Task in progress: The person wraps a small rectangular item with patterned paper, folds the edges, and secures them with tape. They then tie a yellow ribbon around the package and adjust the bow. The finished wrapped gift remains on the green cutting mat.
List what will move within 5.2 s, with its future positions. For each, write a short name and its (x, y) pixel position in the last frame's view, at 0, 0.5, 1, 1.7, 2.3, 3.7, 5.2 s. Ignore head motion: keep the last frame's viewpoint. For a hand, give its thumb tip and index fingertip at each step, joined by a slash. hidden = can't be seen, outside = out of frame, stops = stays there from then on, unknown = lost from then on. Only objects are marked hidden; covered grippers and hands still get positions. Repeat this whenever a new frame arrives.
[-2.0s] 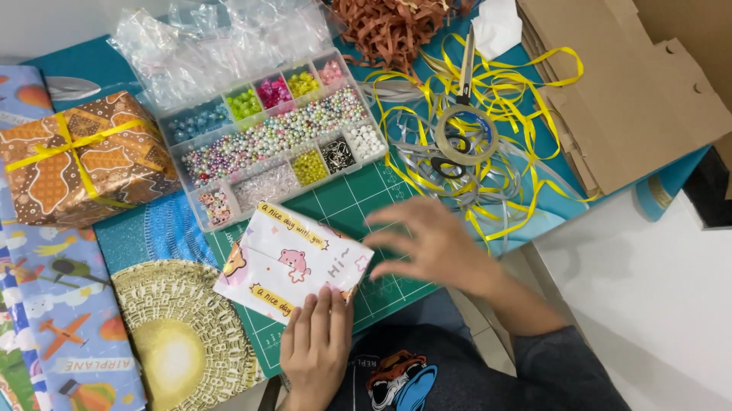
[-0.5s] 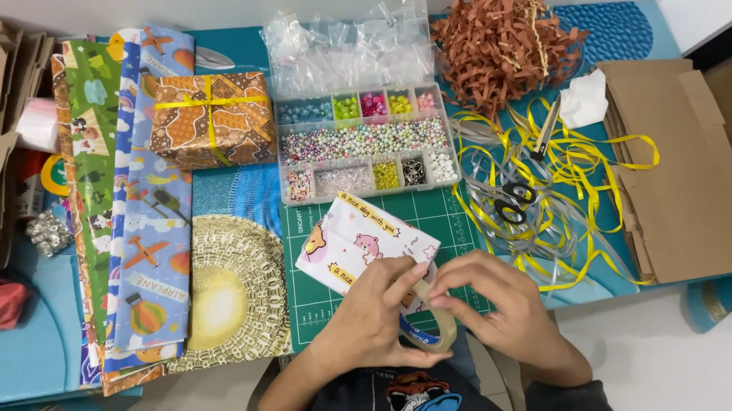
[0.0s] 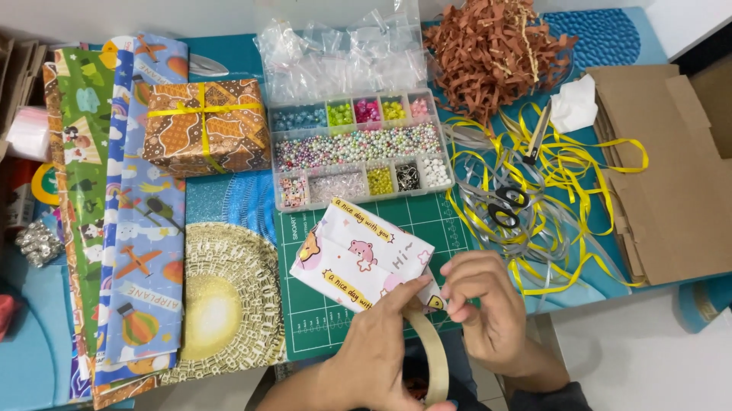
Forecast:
white bear-print wrapped gift: (361, 257) (370, 257) (367, 260) (361, 264) (359, 258) (370, 254) (355, 270)
roll of clear tape: (426, 356) (419, 354) (386, 332) (391, 334) (402, 334) (376, 340) (517, 205)
black-handled scissors: (506, 208) (506, 208) (498, 208) (518, 251) (488, 312) (502, 256) (523, 204)
left hand: (450, 410)/(419, 280) (437, 398)/(432, 288) (401, 367)/(404, 258) (407, 374)/(416, 263) (418, 373)/(423, 265) (399, 380)/(380, 256) (421, 310)/(432, 270)
right hand: (464, 312)/(448, 306) (432, 291)/(432, 281) (507, 222)/(501, 191) (515, 275)/(492, 230) (497, 353)/(471, 305) (507, 271)/(480, 236) (491, 224)/(504, 183)

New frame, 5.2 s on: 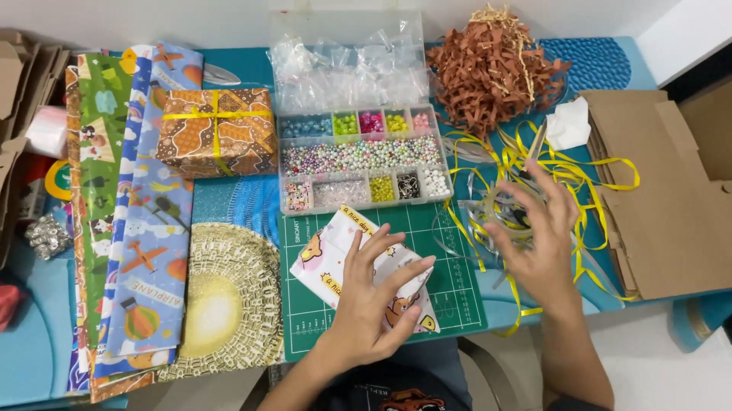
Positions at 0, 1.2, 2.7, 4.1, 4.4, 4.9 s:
left hand: (418, 302)/(430, 264) (401, 297)/(411, 281) (398, 313)/(404, 318) (391, 313)/(394, 309) (392, 312)/(396, 307) (391, 312)/(400, 305)
right hand: (486, 225)/(499, 187) (424, 340)/(455, 345) (401, 295)/(403, 279) (401, 307)/(408, 301) (400, 301)/(406, 296) (414, 286)/(406, 286)

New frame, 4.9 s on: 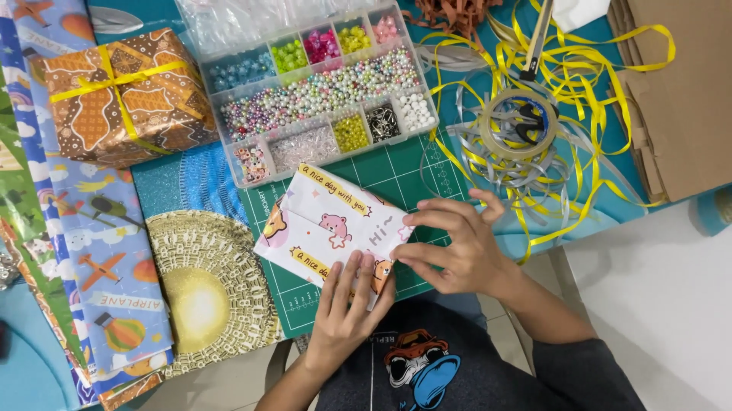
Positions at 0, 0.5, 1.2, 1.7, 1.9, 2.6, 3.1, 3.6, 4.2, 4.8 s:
white bear-print wrapped gift: (334, 231) (334, 232) (337, 233) (348, 236) (359, 238) (354, 232) (360, 220) stops
length of yellow ribbon: (566, 78) (566, 78) (566, 78) (566, 78) (566, 78) (566, 78) (566, 78) (566, 78) (496, 63) (471, 79)
left hand: (385, 277)/(393, 270) (393, 281)/(387, 263) (399, 284)/(409, 287) (293, 265)/(272, 233) (315, 281)/(285, 248) (366, 298)/(332, 245) (303, 300)/(268, 279) unknown
right hand: (402, 254)/(393, 253) (392, 255)/(393, 253) (395, 254)/(397, 215) (419, 247)/(421, 222) (432, 253)/(423, 194) (408, 285)/(396, 231) (609, 235)/(597, 229) (565, 88)/(583, 91) (482, 75)/(507, 81) unknown

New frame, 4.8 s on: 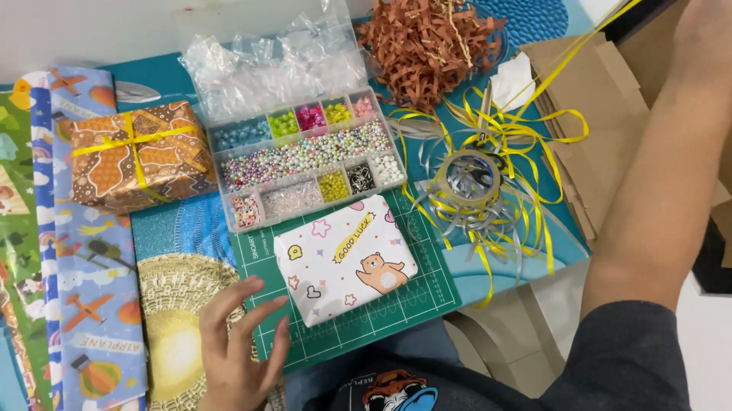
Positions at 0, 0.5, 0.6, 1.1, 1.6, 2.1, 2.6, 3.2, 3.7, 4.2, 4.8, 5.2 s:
white bear-print wrapped gift: (345, 259) (345, 259) (345, 259) (345, 259) (345, 259) (345, 259) (345, 259) (345, 259) (345, 259) (348, 255) (357, 269) (353, 253)
length of yellow ribbon: (432, 144) (385, 164) (428, 99) (414, 215) (347, 252) (348, 254) (353, 249) (349, 255) (351, 256) (356, 255) (287, 291) (292, 274)
left hand: (286, 314)/(277, 298) (380, 220)/(378, 232) (321, 207)/(320, 237) (172, 285)/(157, 318) (240, 245)/(224, 235) (328, 270)/(322, 277) (310, 267)/(310, 275) (288, 280)/(290, 288) (285, 283)/(287, 284) (297, 274)/(289, 251) (304, 294)/(319, 291) (273, 277)/(278, 275)

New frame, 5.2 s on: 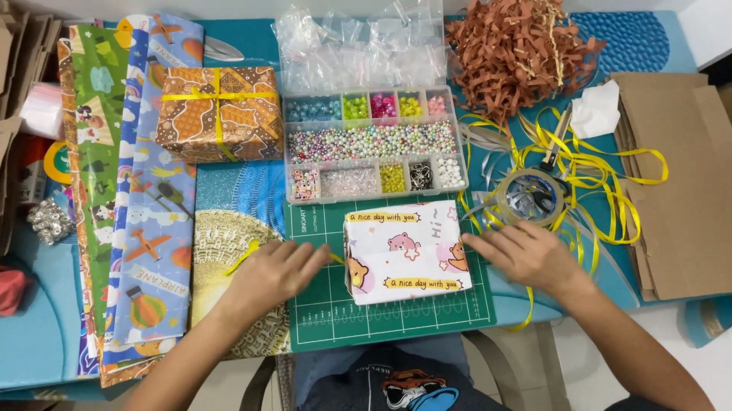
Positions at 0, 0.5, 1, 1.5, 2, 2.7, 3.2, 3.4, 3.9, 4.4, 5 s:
length of yellow ribbon: (336, 258) (321, 248) (369, 242) (393, 212) (393, 215) (399, 176) (371, 134) (371, 142) (446, 181) (466, 171) (425, 137)
left hand: (319, 258)/(323, 257) (305, 228)/(277, 241) (402, 211)/(395, 217) (419, 190)/(424, 196) (388, 189)/(352, 190) (397, 188)/(367, 207) (384, 136)/(366, 136) (390, 144)/(370, 151) (459, 225)/(440, 213) (478, 196)/(468, 194) (443, 160)/(429, 162)
right hand: (482, 243)/(469, 236) (522, 238)/(539, 243) (492, 214)/(456, 217) (466, 183)/(454, 121) (428, 208)/(422, 202) (407, 250)/(402, 197) (416, 194)/(408, 188) (477, 153)/(464, 143) (478, 163)/(474, 167) (446, 222)/(460, 208) (474, 171)/(459, 163)

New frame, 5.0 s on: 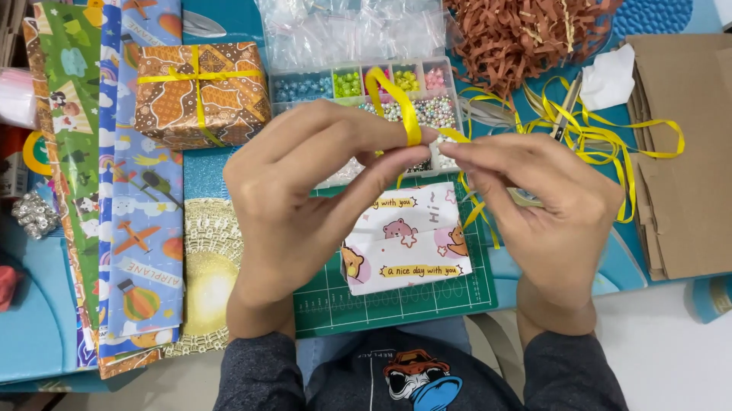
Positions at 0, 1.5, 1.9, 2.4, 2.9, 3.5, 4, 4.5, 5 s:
length of yellow ribbon: (409, 120) (422, 150) (416, 149) (436, 168) (435, 176) (415, 231) (420, 226) (425, 229) (434, 226)
left hand: (426, 148)/(411, 151) (412, 176)/(391, 184) (419, 179)/(400, 182) (450, 199)/(446, 190) (437, 213)/(412, 188) (338, 251)/(336, 250) (355, 314)/(338, 233) (363, 290)/(337, 234) (367, 191)/(385, 152)
right hand: (468, 156)/(450, 148) (478, 170)/(481, 168) (463, 173)/(462, 169) (436, 210)/(451, 182) (457, 190)/(450, 191) (457, 198)/(429, 201) (465, 201)/(435, 200) (469, 201)/(438, 202) (472, 188)/(444, 193)

